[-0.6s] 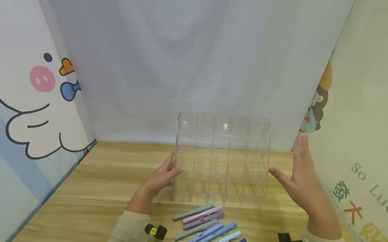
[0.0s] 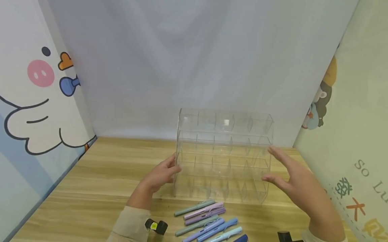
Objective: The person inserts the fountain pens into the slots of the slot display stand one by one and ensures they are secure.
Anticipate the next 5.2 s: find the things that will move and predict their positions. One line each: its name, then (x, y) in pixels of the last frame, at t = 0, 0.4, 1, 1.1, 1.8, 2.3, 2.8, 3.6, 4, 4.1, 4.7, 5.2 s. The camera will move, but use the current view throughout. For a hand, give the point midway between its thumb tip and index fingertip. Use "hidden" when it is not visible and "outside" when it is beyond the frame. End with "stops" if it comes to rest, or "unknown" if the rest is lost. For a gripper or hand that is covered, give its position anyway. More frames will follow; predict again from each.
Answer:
dark blue fountain pen: (241, 239) (241, 239) outside outside outside outside (237, 231) (248, 191) (247, 171) (247, 166) (242, 137) (237, 101)
right hand: (259, 159) (237, 190) (232, 233) (232, 234) (233, 234) (239, 235) (244, 218) (247, 176) (246, 156) (246, 151) (242, 122) (237, 86)

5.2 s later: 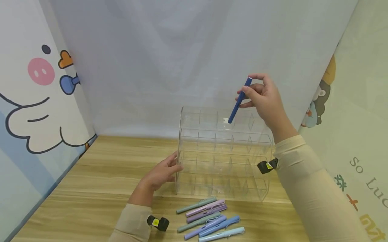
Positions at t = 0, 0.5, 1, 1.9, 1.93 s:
dark blue fountain pen: (240, 100) (232, 91) (224, 105) (219, 112) (219, 112)
right hand: (240, 85) (234, 78) (228, 92) (223, 100) unknown

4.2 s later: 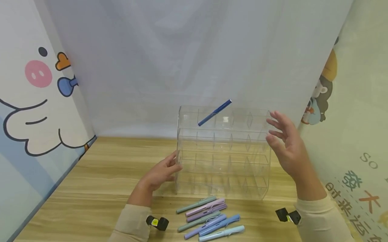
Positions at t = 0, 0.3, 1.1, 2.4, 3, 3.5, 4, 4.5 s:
medium blue fountain pen: (219, 226) (219, 226) (219, 226) (219, 226) (219, 226) (222, 223) (229, 214) (247, 197)
right hand: (264, 124) (263, 141) (238, 175) (227, 216) (229, 215) (233, 211) (235, 201) (244, 185)

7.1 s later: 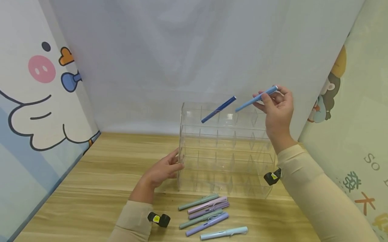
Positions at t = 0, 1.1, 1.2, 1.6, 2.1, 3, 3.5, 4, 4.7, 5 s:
medium blue fountain pen: (257, 98) (243, 107) (242, 107) (239, 109) stops
right hand: (262, 92) (251, 95) (250, 96) (247, 97) (247, 99) (260, 97) (270, 130) (271, 144) (249, 164) (233, 184)

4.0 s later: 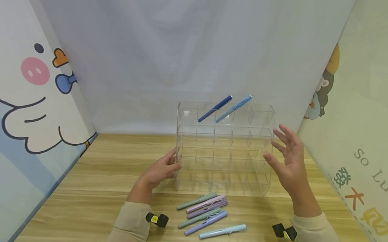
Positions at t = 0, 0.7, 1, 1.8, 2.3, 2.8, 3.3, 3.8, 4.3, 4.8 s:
pale aqua fountain pen: (222, 231) (222, 231) (222, 231) (222, 231) (222, 232) (225, 225) (231, 200) (236, 185) (254, 176) (277, 162)
right hand: (267, 141) (245, 162) (230, 182) (232, 219) (235, 219) (236, 214) (238, 198) (247, 182) (260, 169) (276, 151)

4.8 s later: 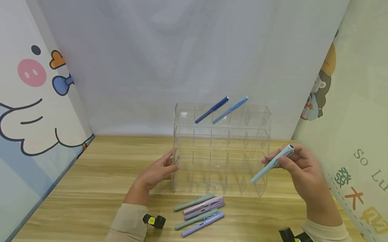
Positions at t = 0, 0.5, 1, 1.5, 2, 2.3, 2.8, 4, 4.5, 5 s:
pale aqua fountain pen: (273, 163) (280, 153) (280, 150) (275, 121) (270, 92) (262, 97) (254, 107) (249, 111) stops
right hand: (272, 152) (283, 142) (287, 137) (280, 108) (274, 80) (265, 86) (258, 93) (257, 99) stops

